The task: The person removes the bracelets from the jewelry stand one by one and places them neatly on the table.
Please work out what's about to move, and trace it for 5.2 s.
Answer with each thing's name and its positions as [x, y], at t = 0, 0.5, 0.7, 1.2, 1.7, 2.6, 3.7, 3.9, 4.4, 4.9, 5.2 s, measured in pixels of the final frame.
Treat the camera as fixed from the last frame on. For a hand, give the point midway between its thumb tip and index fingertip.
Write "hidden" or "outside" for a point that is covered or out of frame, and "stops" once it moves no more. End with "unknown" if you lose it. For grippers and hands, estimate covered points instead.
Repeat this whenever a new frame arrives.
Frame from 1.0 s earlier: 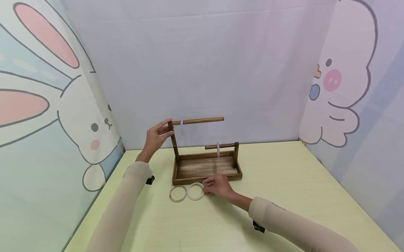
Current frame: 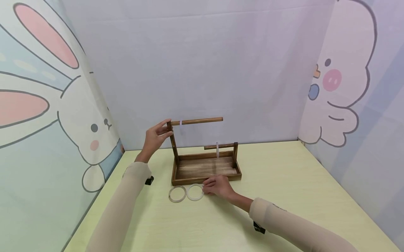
right hand: [203, 190] [203, 190] [202, 190] [200, 180] [193, 162] [188, 142] [179, 134] [179, 134] [177, 133] [183, 129] [186, 128]

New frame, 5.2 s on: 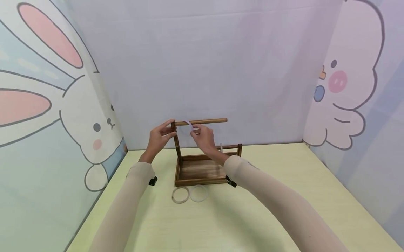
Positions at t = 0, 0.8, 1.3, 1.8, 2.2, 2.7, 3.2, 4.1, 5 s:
lavender bangle: [189, 129] [196, 129] [202, 128] [205, 128] [210, 128] [214, 128] [219, 128] [225, 128] [230, 129]
right hand: [189, 129] [198, 129] [205, 128] [208, 129] [212, 129] [217, 129] [222, 129] [230, 128] [236, 131]

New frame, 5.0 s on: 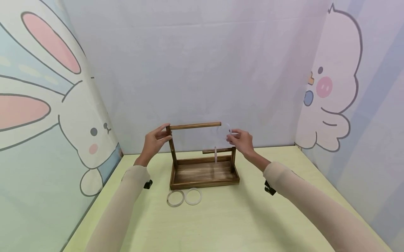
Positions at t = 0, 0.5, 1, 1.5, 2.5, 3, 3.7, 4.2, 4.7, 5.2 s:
lavender bangle: [224, 132] [224, 134] [219, 137] [215, 145] [214, 170] [213, 181] [212, 190] [212, 191] stops
right hand: [229, 134] [230, 137] [226, 141] [223, 147] [222, 172] [219, 183] [219, 191] stops

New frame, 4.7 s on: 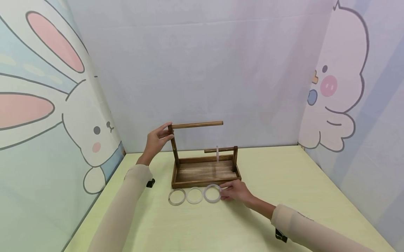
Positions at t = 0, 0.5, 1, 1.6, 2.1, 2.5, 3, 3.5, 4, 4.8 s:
right hand: [220, 193] [221, 193] [221, 193] [222, 193] [223, 186] [221, 176] [220, 166] [217, 162] stops

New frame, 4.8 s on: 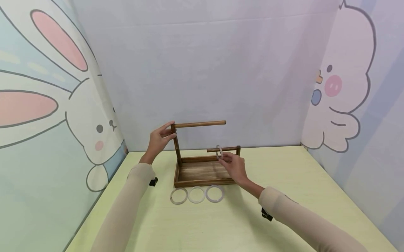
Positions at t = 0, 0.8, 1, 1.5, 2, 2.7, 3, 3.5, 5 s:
pale pink bangle: [219, 153] [216, 154] [214, 154] [210, 154] [209, 156] [209, 158] [211, 159] [214, 161] [228, 179]
right hand: [220, 159] [219, 159] [218, 159] [214, 159] [212, 159] [214, 160] [215, 162] [220, 164] [234, 181]

